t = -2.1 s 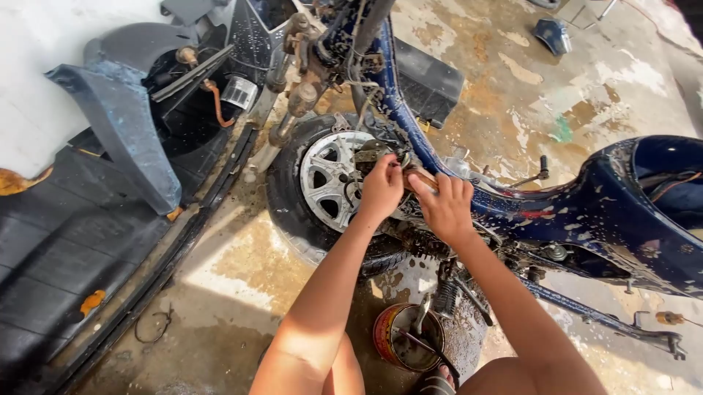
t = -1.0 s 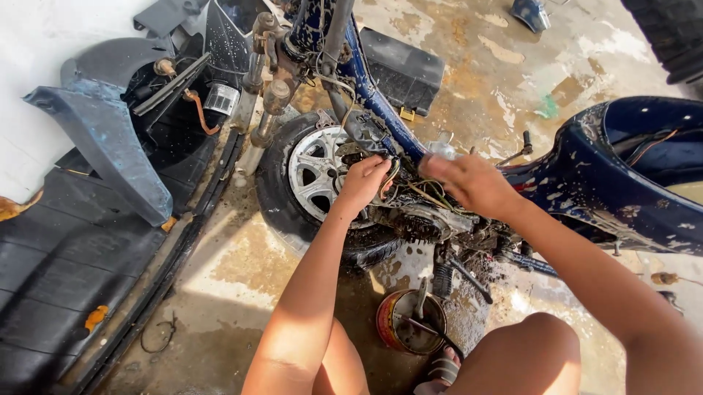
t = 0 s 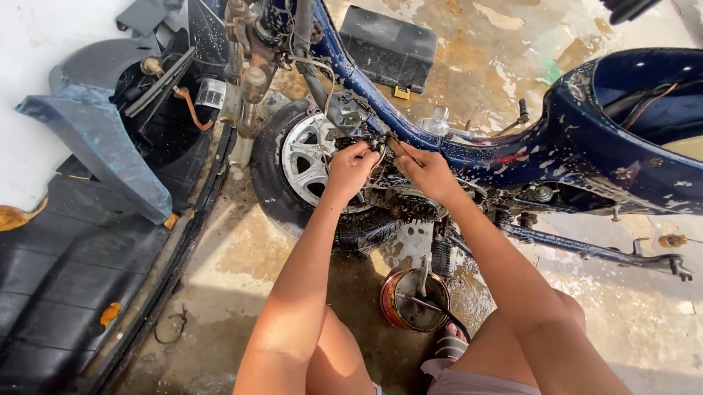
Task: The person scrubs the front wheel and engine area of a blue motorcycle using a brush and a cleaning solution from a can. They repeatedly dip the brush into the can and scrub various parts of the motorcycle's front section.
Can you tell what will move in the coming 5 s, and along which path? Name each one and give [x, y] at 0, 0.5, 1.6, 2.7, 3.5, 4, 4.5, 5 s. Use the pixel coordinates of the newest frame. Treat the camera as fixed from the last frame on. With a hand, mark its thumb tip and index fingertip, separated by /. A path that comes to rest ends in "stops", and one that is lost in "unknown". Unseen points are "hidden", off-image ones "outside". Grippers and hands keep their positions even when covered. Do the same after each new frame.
wooden scrub brush: [399, 149] [398, 153] [352, 114] [340, 103] [309, 71] [330, 87] [347, 105] [368, 121]
black wiring harness: [342, 118] [344, 121] [336, 109] [324, 99] [321, 97] [328, 101] [329, 101] [334, 106]
left hand: [376, 155]/[367, 148] [370, 153]/[369, 142] [381, 157]/[365, 130] [330, 124]/[332, 113] [322, 121]/[339, 118] [319, 117]/[338, 116] [336, 120]/[333, 119] [325, 123]/[342, 122]
right hand: [402, 162]/[400, 147] [398, 165]/[400, 143] [344, 130]/[351, 100] [352, 127]/[340, 90] [325, 97]/[311, 61] [345, 109]/[333, 71] [354, 106]/[337, 90] [374, 137]/[362, 107]

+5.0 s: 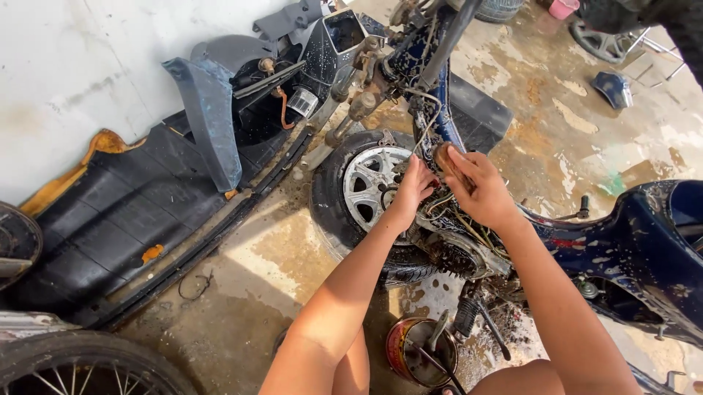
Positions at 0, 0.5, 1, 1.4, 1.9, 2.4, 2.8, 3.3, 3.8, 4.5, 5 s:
wooden scrub brush: [449, 163] [408, 124] [416, 137] [455, 228] [432, 184] [429, 166] [454, 193] [441, 66] [438, 71] [461, 80] [447, 60]
black wiring harness: [423, 143] [432, 170] [428, 171] [425, 144] [432, 138] [428, 124] [414, 116] [428, 117] [432, 127] [436, 109] [433, 121]
left hand: [415, 153]/[421, 158] [374, 158]/[407, 153] [373, 153]/[412, 144] [406, 144]/[417, 142] [417, 143]/[409, 137] [415, 135]/[421, 131] [403, 114]/[413, 117] [434, 123]/[433, 120] [443, 140]/[422, 126] [442, 129]/[421, 122] [440, 134]/[424, 132]
right hand: [449, 179]/[448, 151] [418, 134]/[402, 119] [428, 154]/[413, 136] [474, 222]/[458, 213] [449, 192]/[426, 169] [432, 166]/[418, 149] [469, 180]/[437, 180] [438, 82]/[423, 65] [473, 19]/outside [465, 84]/[468, 74] [473, 46]/[445, 44]

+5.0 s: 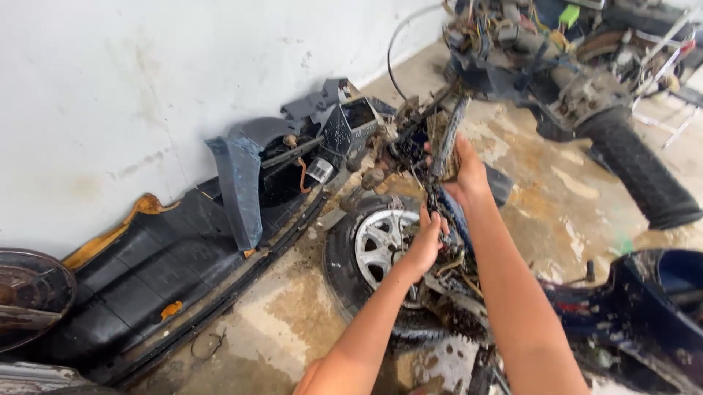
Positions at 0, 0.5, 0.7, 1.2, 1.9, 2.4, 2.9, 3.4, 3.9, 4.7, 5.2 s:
wooden scrub brush: [443, 145] [474, 147] [435, 169] [451, 154] [448, 181] [454, 165] [433, 168] [466, 117] [451, 163] [461, 241] [436, 228]
black wiring harness: [433, 195] [436, 200] [433, 209] [434, 207] [433, 213] [433, 212] [434, 212] [433, 204] [437, 201] [436, 213] [424, 209]
left hand: [439, 207]/[426, 204] [426, 211]/[423, 210] [416, 201]/[423, 201] [415, 208]/[423, 203] [417, 205]/[426, 200] [418, 206]/[428, 199] [421, 209]/[430, 198] [449, 232]/[424, 208] [445, 224]/[430, 206] [447, 238]/[409, 213] [407, 209]/[412, 203]
right hand: [463, 136]/[440, 132] [460, 159]/[477, 139] [436, 185]/[434, 171] [456, 171]/[454, 150] [445, 193]/[442, 180] [455, 179]/[455, 167] [429, 185]/[433, 170] [460, 135]/[466, 107] [461, 142]/[450, 148] [451, 224]/[444, 220] [433, 239]/[446, 222]

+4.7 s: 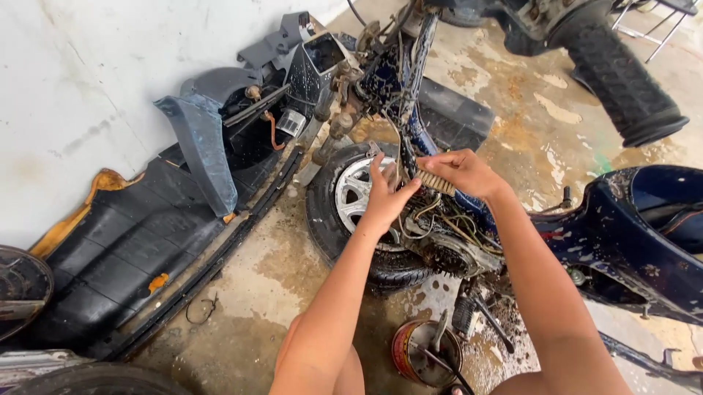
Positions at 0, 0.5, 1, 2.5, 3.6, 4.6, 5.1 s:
wooden scrub brush: [435, 180] [408, 169] [445, 212] [475, 250] [461, 234] [499, 262] [420, 362]
black wiring harness: [408, 154] [392, 150] [396, 159] [389, 162] [399, 168] [412, 167] [412, 167]
left hand: [419, 178]/[380, 156] [375, 152]/[383, 145] [417, 175]/[413, 172] [419, 181]/[403, 167] [431, 194]/[419, 178] [413, 210]/[393, 198] [407, 226]/[392, 214]
right hand: [423, 163]/[416, 160] [406, 181]/[419, 161] [442, 219]/[453, 206] [463, 260]/[473, 241] [464, 235]/[467, 240] [495, 278]/[497, 259] [417, 373]/[428, 369]

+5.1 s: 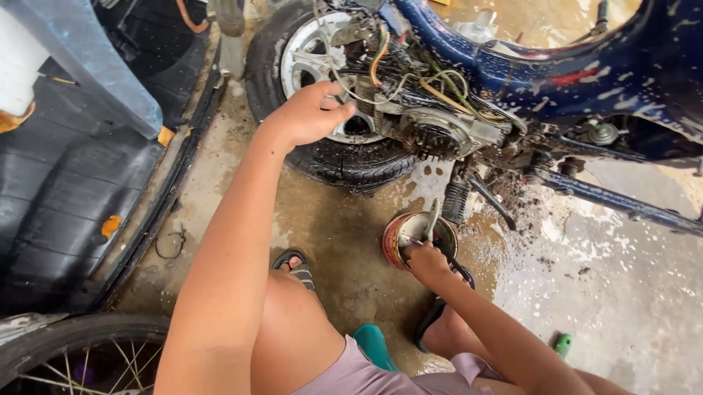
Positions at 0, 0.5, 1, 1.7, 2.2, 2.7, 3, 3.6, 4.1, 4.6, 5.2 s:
wooden scrub brush: [413, 252] [414, 245] [420, 240] [376, 169] [367, 104] [363, 103] [350, 100] [355, 98] [371, 96] [361, 93] [374, 100]
left hand: [354, 104]/[338, 92] [308, 125]/[301, 110] [292, 135]/[283, 117] [396, 175]/[375, 170] [375, 117]/[369, 86] [370, 130]/[368, 78] [358, 125]/[348, 74] [360, 114]/[356, 71] [374, 118]/[370, 68] [360, 118]/[360, 71] [375, 126]/[366, 81]
right hand: [410, 263]/[422, 257] [403, 254]/[410, 248] [410, 245]/[416, 240] [370, 207]/[379, 168] [483, 72]/[489, 52] [449, 33]/[470, 22] [444, 33]/[472, 33] [439, 32]/[474, 53] [442, 29]/[481, 54] [436, 35]/[473, 49] [436, 33]/[477, 56]

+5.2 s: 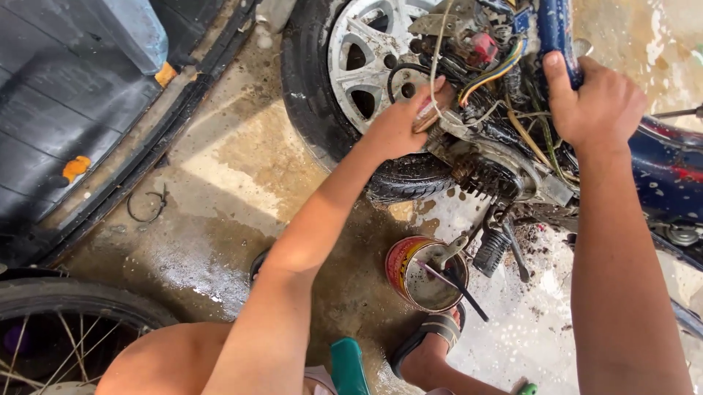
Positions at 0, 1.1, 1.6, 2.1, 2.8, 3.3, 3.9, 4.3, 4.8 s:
wooden scrub brush: [433, 109] [427, 104] [405, 116] [410, 108] [408, 105] [399, 88] [396, 86] [396, 93] [417, 121]
left hand: [424, 138]/[431, 83] [423, 130]/[431, 79] [418, 126]/[392, 96] [409, 103]/[386, 83] [410, 100]/[385, 83] [400, 80]/[377, 65] [403, 86]/[376, 75] [396, 88]/[372, 75] [422, 118]/[395, 103]
right hand: [549, 59]/[577, 99] [549, 59]/[570, 77] [550, 59]/[577, 102] [558, 61]/[586, 63] [557, 58]/[582, 99] [555, 65]/[580, 105] [557, 64]/[583, 103] [550, 74]/[579, 112] [546, 55]/[572, 94]

